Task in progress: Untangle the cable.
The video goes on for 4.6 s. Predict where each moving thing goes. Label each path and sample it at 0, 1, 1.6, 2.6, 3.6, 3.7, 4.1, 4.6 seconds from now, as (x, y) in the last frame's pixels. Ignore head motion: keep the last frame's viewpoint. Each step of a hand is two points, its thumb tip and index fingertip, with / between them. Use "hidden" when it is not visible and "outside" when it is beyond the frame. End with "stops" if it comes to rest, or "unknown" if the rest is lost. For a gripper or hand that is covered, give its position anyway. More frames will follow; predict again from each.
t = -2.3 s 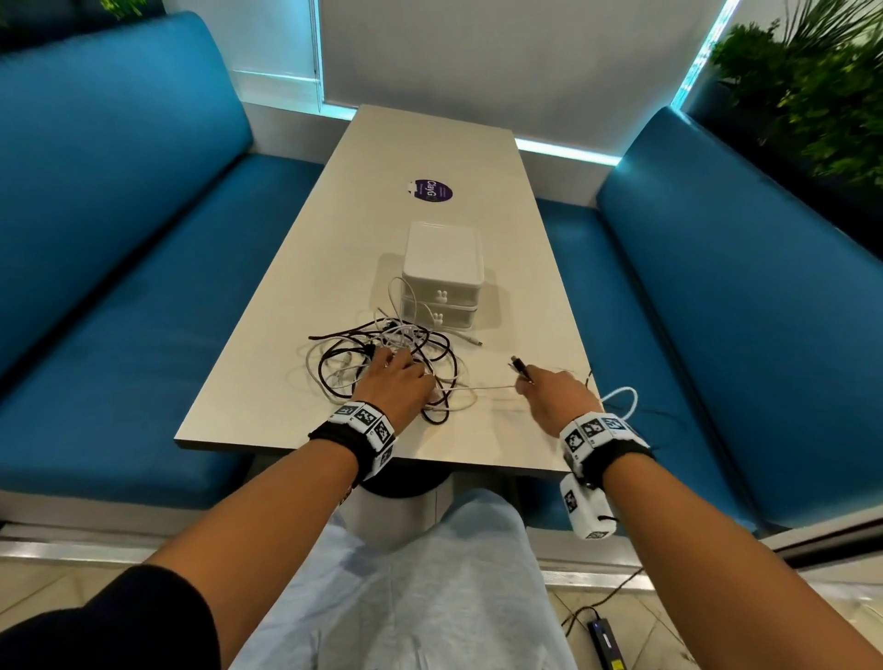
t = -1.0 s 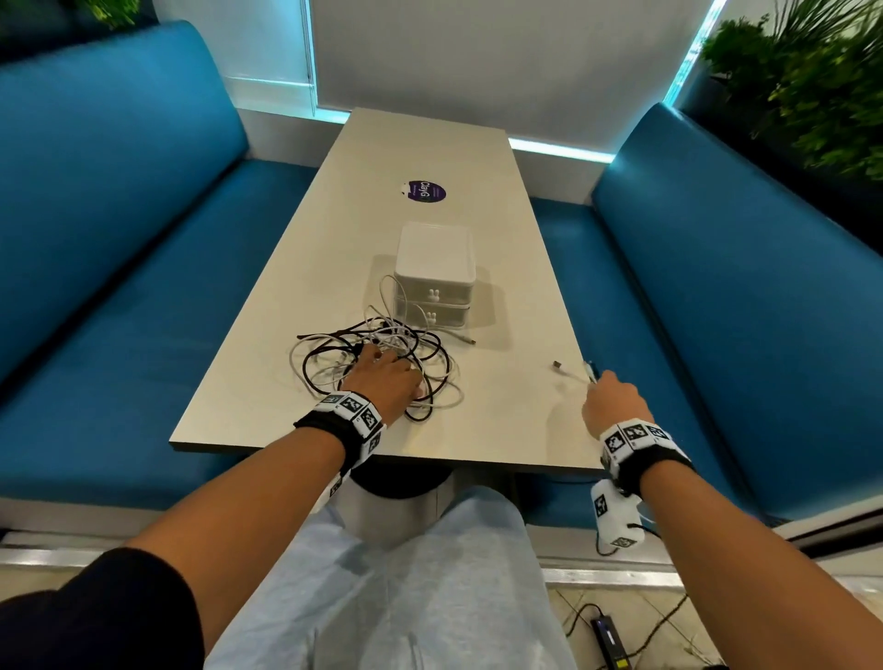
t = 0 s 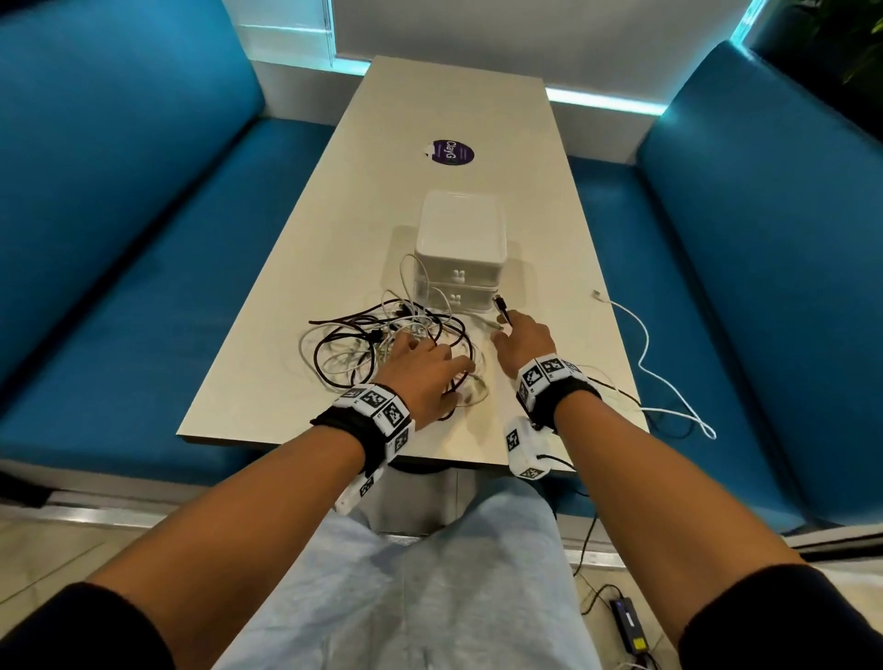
bunch of black and white cables with gathered plugs: (502, 311) (551, 317) (512, 323) (538, 345) (514, 375) (529, 373) (518, 357) (479, 373)
left hand: (461, 390)/(467, 367) (492, 323)/(487, 333) (492, 370)/(493, 366) (488, 406)/(473, 404) (472, 406)/(468, 401) (464, 403)/(463, 397) (464, 392)/(467, 392) (462, 390)/(463, 384)
right hand: (496, 331)/(500, 322) (540, 343)/(538, 342) (504, 338)/(501, 361) (544, 373)/(540, 377) (526, 390)/(531, 388) (550, 387)/(549, 383) (528, 381)/(528, 375) (480, 391)/(489, 404)

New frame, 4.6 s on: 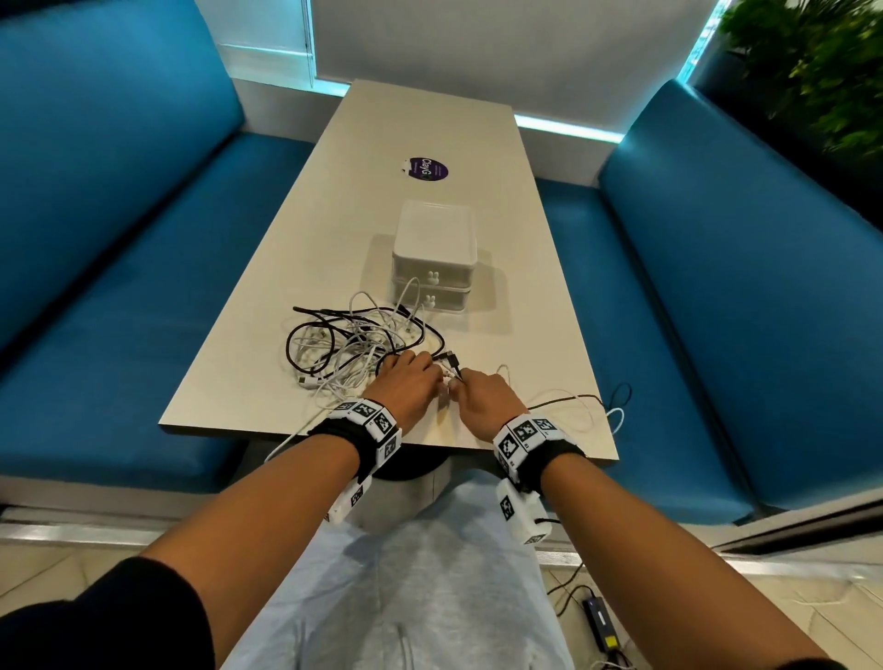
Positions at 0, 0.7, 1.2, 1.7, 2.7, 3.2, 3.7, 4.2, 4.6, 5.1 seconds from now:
tangle of black and white cables: (356, 343) (356, 342) (355, 343) (365, 334) (366, 338) (380, 339) (384, 342) (389, 343) (389, 344) (414, 365)
bunch of black and white cables with gathered plugs: (453, 366) (525, 354) (446, 370) (527, 375) (445, 367) (483, 370) (507, 364) (443, 358) (447, 356) (468, 351)
left hand: (437, 382)/(437, 377) (427, 380)/(434, 382) (427, 382)/(429, 383) (417, 378)/(427, 378) (425, 377)/(426, 372) (424, 387)/(425, 381) (425, 365)/(422, 365) (434, 366)/(438, 363) (436, 376)/(438, 368) (417, 353)/(424, 343)
right hand: (453, 382)/(461, 395) (530, 368)/(535, 369) (442, 385)/(454, 389) (534, 382)/(540, 387) (452, 380)/(457, 373) (484, 383)/(491, 388) (519, 378)/(515, 384) (446, 372)/(451, 366) (446, 372)/(459, 376) (465, 366)/(476, 374)

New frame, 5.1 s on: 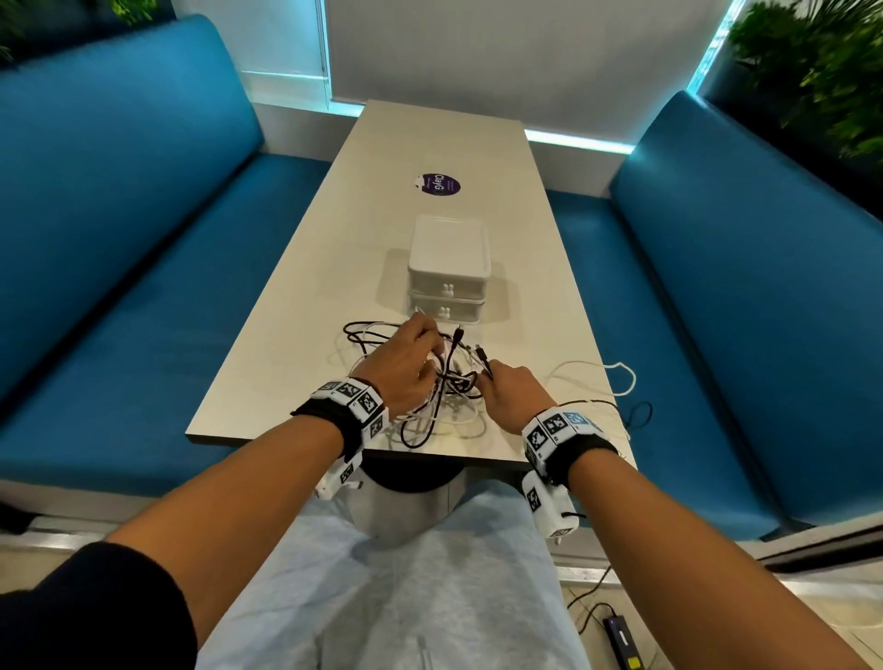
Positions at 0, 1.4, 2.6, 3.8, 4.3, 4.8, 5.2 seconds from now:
tangle of black and white cables: (430, 376) (426, 373) (428, 366) (429, 365) (412, 362) (430, 363) (437, 371)
bunch of black and white cables with gathered plugs: (483, 362) (490, 363) (493, 366) (523, 354) (512, 343) stops
left hand: (433, 364)/(440, 354) (380, 423)/(368, 411) (340, 337)/(342, 294) (443, 378)/(440, 343) (480, 366)/(481, 346) (469, 348)/(475, 342) (449, 363)/(469, 348)
right hand: (480, 377)/(491, 384) (497, 383)/(503, 381) (497, 385)/(503, 384) (515, 364)/(529, 381) (505, 361)/(513, 370) (506, 356)/(516, 364) (500, 351)/(515, 359)

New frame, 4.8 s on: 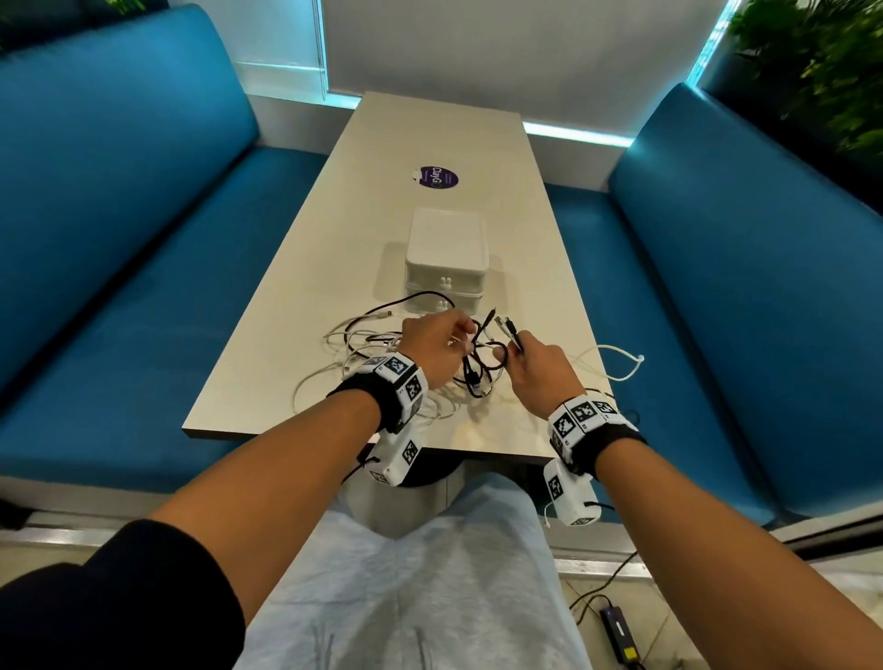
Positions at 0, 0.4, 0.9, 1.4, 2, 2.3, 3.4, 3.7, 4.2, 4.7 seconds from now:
tangle of black and white cables: (428, 356) (435, 365) (427, 355) (436, 350) (442, 355) (438, 358) (401, 357) (395, 359) (397, 355) (388, 350)
bunch of black and white cables with gathered plugs: (510, 333) (509, 332) (512, 331) (502, 325) (506, 326) (505, 333) (515, 353) (525, 362) (529, 351) (529, 352)
left hand: (467, 341)/(473, 336) (447, 356)/(467, 341) (466, 349)/(457, 347) (478, 342)/(449, 328) (452, 325)/(450, 329) (446, 332)/(444, 319) (461, 345)/(467, 342) (441, 354)/(464, 320) (444, 365)/(454, 317) (484, 350)/(487, 343)
right hand: (505, 349)/(514, 358) (499, 345)/(513, 352) (503, 345)/(516, 351) (495, 336)/(509, 341) (504, 339)/(516, 342) (500, 346)/(516, 353) (509, 360)/(519, 371) (526, 369)/(535, 375) (535, 360)/(541, 366) (532, 358)/(537, 364)

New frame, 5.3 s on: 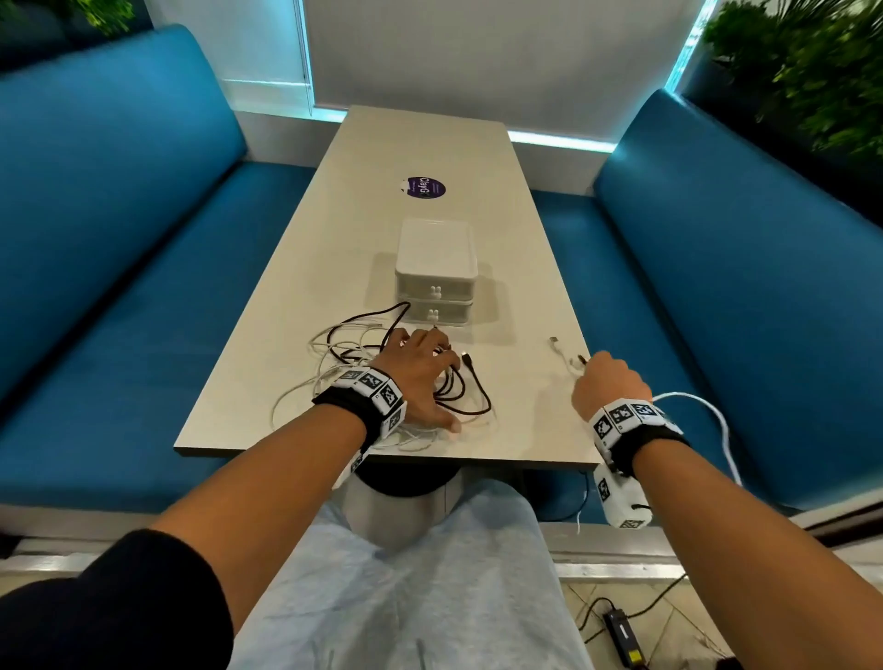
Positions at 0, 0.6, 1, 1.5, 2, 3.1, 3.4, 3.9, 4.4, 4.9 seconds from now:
tangle of black and white cables: (379, 366) (371, 368) (367, 372) (367, 370) (364, 369) stops
bunch of black and white cables with gathered plugs: (579, 362) (608, 386) (518, 343) (514, 358) (509, 354) (463, 364) (522, 359) (462, 353) (503, 358) (505, 344)
left hand: (459, 424)/(454, 365) (436, 411)/(469, 397) (469, 414)/(466, 407) (460, 407)/(466, 405) (466, 404)/(459, 402) (448, 382)/(430, 376) (437, 377)/(428, 378) (431, 397)/(446, 370) (437, 374)/(427, 372) (438, 380)/(430, 382)
right hand: (596, 386)/(596, 386) (618, 412)/(609, 410) (532, 364)/(524, 366) (496, 359)/(506, 384) (515, 372)/(519, 378) (470, 379)/(482, 382) (535, 378)/(538, 380) (458, 366)/(455, 372) (502, 370)/(507, 379) (503, 360)/(500, 369)

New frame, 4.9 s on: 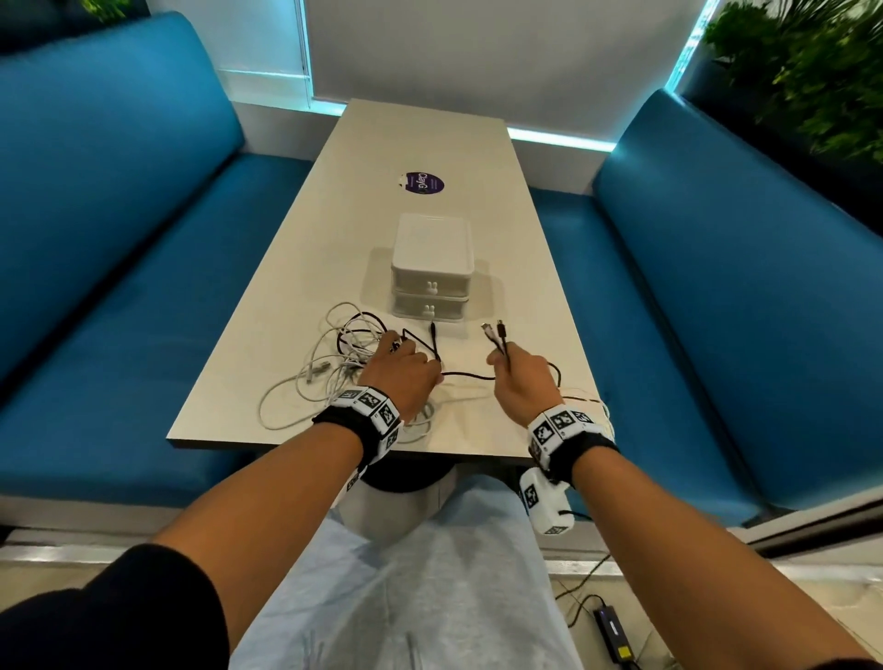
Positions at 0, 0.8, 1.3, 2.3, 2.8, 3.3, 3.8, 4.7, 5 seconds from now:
tangle of black and white cables: (352, 362) (355, 367) (358, 373) (353, 373) (351, 377) (361, 374) (374, 372) stops
bunch of black and white cables with gathered plugs: (499, 340) (504, 363) (508, 337) (508, 360) (453, 345) (452, 353) (492, 350) (483, 332) (488, 342)
left hand: (432, 375)/(424, 376) (416, 369)/(420, 375) (407, 375)/(420, 374) (411, 366)/(420, 364) (421, 364)/(434, 363) (417, 368)/(415, 366) (427, 363)/(421, 351) (440, 360)/(452, 304) (453, 353)/(444, 353)
right hand: (497, 356)/(494, 365) (513, 374)/(520, 373) (506, 348)/(510, 359) (512, 370)/(512, 373) (451, 355)/(452, 361) (449, 369)/(454, 378) (496, 364)/(494, 376) (477, 343)/(471, 332) (487, 354)/(484, 353)

